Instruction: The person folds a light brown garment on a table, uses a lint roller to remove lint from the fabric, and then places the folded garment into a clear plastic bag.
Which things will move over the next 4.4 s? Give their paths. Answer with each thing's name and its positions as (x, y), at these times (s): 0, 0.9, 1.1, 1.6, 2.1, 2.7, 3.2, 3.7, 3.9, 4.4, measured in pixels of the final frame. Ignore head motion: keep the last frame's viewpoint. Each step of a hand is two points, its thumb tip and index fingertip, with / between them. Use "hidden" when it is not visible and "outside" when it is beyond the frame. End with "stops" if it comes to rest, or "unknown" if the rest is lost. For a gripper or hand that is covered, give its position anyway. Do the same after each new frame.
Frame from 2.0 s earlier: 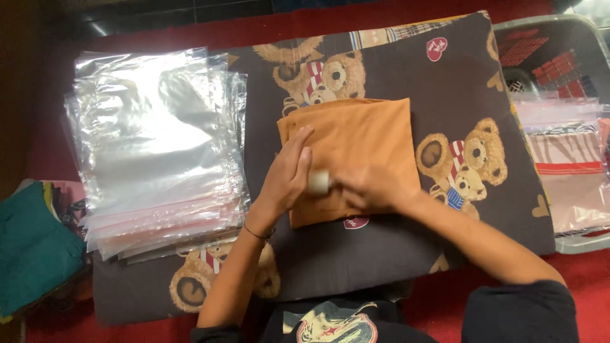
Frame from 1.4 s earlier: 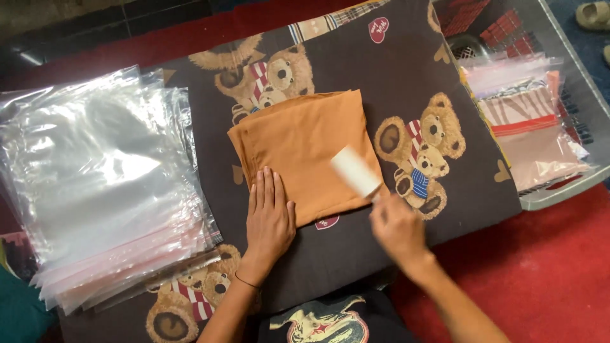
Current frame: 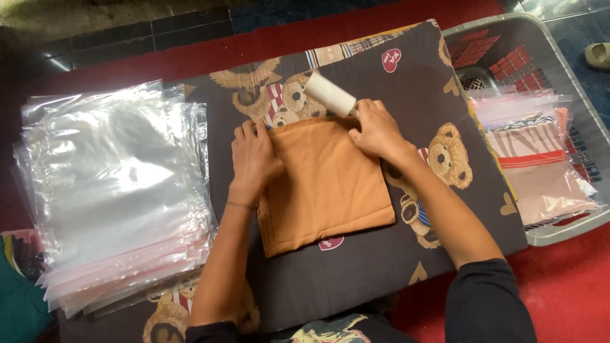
folded light brown garment: (324, 184) (311, 136) (307, 189) (313, 189) stops
white lint roller: (341, 101) (421, 120) (380, 207) (334, 241) (346, 212) (362, 123) (327, 122) (282, 128) (273, 158) (288, 238)
left hand: (273, 160)/(262, 130) (261, 197)/(263, 206) (283, 249)/(285, 250) (299, 223)/(285, 193) (303, 222)/(287, 193) (303, 223)/(287, 193) (301, 224)/(285, 194) (297, 224)/(285, 195) (297, 225)/(285, 196) (256, 197)/(260, 176)
right hand: (351, 133)/(359, 110) (403, 158)/(394, 147) (383, 222)/(387, 212) (355, 261)/(360, 252) (372, 225)/(372, 221) (380, 147)/(378, 141) (344, 143)/(342, 133) (304, 144)/(298, 132) (299, 166)/(291, 154) (311, 248)/(294, 233)

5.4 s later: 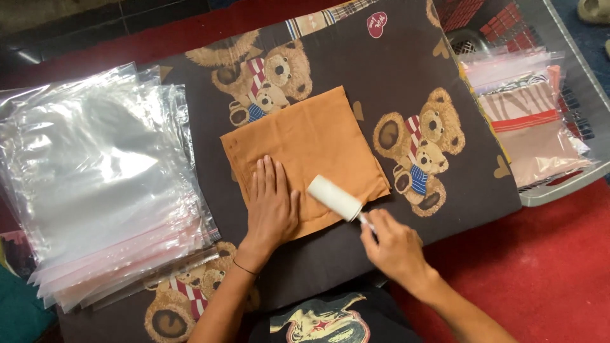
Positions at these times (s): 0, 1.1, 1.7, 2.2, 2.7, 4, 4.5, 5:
folded light brown garment: (305, 162) (305, 162) (305, 162) (305, 162) (305, 162) (304, 186) (309, 177) (301, 185)
white lint roller: (345, 206) (323, 108) (271, 138) (349, 199) (408, 135) (379, 119) (380, 153) (373, 210)
left hand: (296, 191)/(279, 162) (299, 191)/(280, 162) (265, 188)/(268, 180) (290, 186)/(285, 161) (297, 195)/(289, 169) (242, 205)/(217, 176) (243, 157)/(236, 131) (270, 265)/(285, 224)
right hand: (369, 225)/(370, 219) (343, 126)/(343, 116) (290, 142)/(287, 132) (368, 216)/(369, 211) (409, 160)/(421, 155) (372, 154)/(387, 148) (373, 190)/(383, 191) (397, 210)/(389, 203)

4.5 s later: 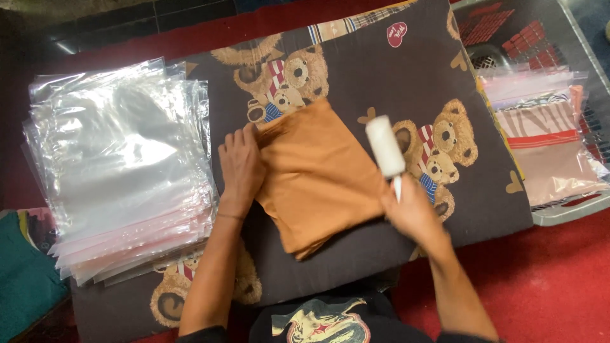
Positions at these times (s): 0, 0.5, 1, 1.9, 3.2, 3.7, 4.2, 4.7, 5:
folded light brown garment: (317, 177) (309, 184) (311, 185) (310, 163) (312, 186) stops
white lint roller: (389, 158) (378, 214) (382, 216) (380, 143) (372, 124) (413, 180) (385, 184) (328, 202) (286, 146)
left hand: (255, 153)/(250, 128) (272, 260)/(291, 221) (287, 242)/(288, 239) (274, 185)/(245, 162) (292, 185)/(272, 155) (292, 185)/(273, 156) (281, 177)/(276, 159) (250, 195)/(258, 191) (282, 222)/(282, 217)
right hand: (379, 194)/(389, 196) (402, 216)/(395, 208) (383, 226)/(377, 213) (362, 174)/(382, 176) (379, 158)/(381, 156) (408, 214)/(415, 208) (394, 215)/(398, 209) (351, 223)/(347, 213) (307, 156)/(302, 147)

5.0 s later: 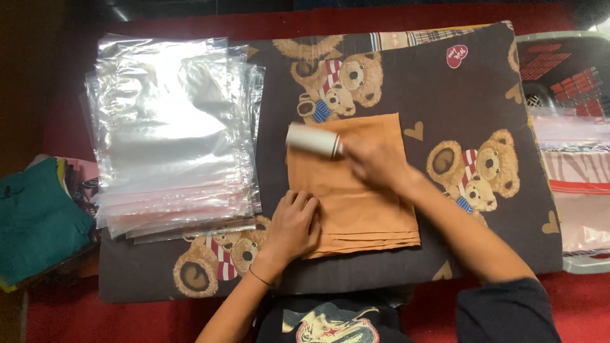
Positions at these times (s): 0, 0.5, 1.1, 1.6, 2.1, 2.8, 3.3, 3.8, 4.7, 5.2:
white lint roller: (325, 145) (451, 124) (466, 132) (472, 140) stops
clear plastic zip bag: (170, 122) (170, 122) (165, 128) (208, 112) (315, 78) (343, 73) (353, 72) (345, 74) (341, 77) (329, 75)
left hand: (315, 216)/(316, 211) (259, 193)/(260, 171) (187, 183)/(195, 182) (260, 135)/(258, 144) (349, 123)/(343, 108) (304, 133)/(289, 126) (301, 135)/(292, 127) (292, 114)/(295, 112) (292, 116)/(289, 113) (287, 110)/(283, 104)
right hand: (351, 157)/(346, 148) (460, 153)/(467, 145) (445, 142)/(467, 135) (316, 152)/(323, 141) (358, 106)/(358, 109) (375, 104)/(373, 101) (381, 103)/(381, 99) (383, 96)/(405, 83) (400, 93)/(406, 94) (371, 99)/(381, 90)

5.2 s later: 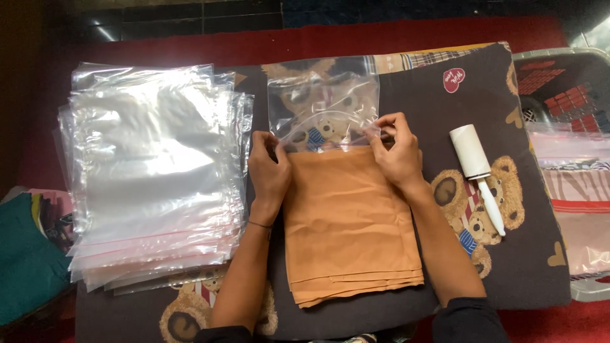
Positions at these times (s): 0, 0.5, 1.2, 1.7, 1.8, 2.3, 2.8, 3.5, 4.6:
clear plastic zip bag: (323, 105) (309, 106) (320, 106) (322, 106) (322, 106) (322, 106) (322, 108) (331, 105) (336, 104)
left hand: (280, 146)/(275, 141) (268, 154)/(269, 150) (279, 163)/(277, 155) (295, 174)/(282, 175) (295, 175)/(285, 174) (297, 169)/(285, 164) (291, 164)/(278, 159) (300, 161)/(276, 158) (296, 156)/(279, 137)
right hand: (369, 133)/(380, 124) (363, 130)/(367, 119) (378, 131)/(378, 121) (378, 133)/(380, 125) (379, 134)/(380, 126) (379, 136)/(380, 128) (375, 145)/(376, 137) (380, 143)/(384, 135) (382, 143)/(384, 138)

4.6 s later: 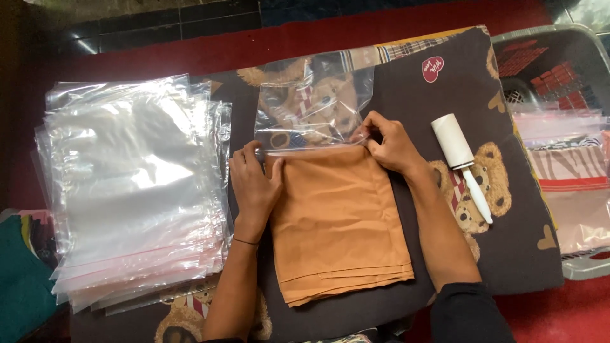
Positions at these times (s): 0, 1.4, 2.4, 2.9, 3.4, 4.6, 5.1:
left hand: (278, 161)/(258, 144) (274, 146)/(256, 145) (268, 161)/(265, 157) (266, 165)/(263, 160) (271, 169)/(270, 165) (271, 166)/(264, 162) (269, 171)/(266, 167)
right hand: (364, 140)/(366, 136) (366, 132)/(364, 130) (365, 181)/(373, 180) (369, 168)/(379, 169) (363, 160)/(363, 160) (358, 140)/(378, 140) (355, 143)/(373, 143)

